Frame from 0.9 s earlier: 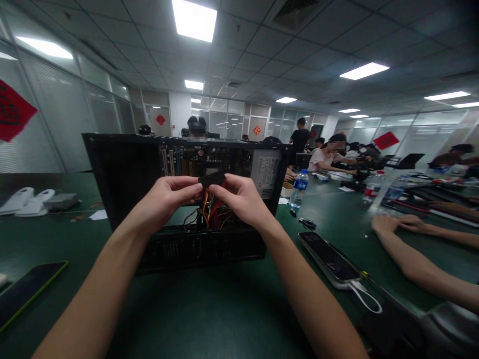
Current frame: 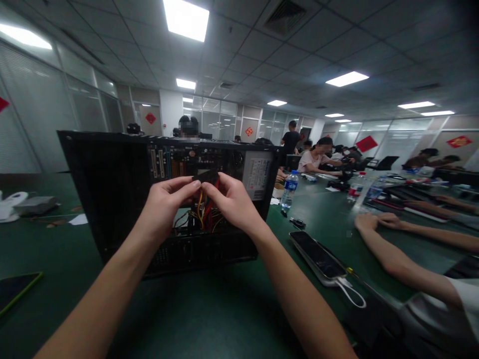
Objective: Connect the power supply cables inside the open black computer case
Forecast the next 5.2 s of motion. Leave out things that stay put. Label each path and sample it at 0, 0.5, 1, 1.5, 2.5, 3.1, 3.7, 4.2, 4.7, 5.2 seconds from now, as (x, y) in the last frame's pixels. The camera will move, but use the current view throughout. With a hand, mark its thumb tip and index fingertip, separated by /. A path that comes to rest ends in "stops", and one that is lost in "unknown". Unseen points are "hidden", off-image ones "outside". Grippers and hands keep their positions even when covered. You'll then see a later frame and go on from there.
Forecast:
black power connector with multicolored wires: (207, 178) (195, 182) (196, 184) (200, 190) (201, 205) stops
left hand: (205, 185)/(201, 184) (197, 182)/(194, 184) (199, 184)/(199, 181) (193, 197)/(199, 189) (194, 211)/(200, 210) (192, 211)/(201, 210) (195, 209)/(195, 207) stops
right hand: (202, 186)/(201, 189) (206, 193)/(190, 189) (204, 193)/(195, 187) (207, 198)/(200, 193) (209, 214)/(208, 211) (208, 214)/(207, 211) (209, 214)/(208, 212) (209, 214)/(206, 212) (206, 209)/(205, 207) (207, 210)/(206, 207)

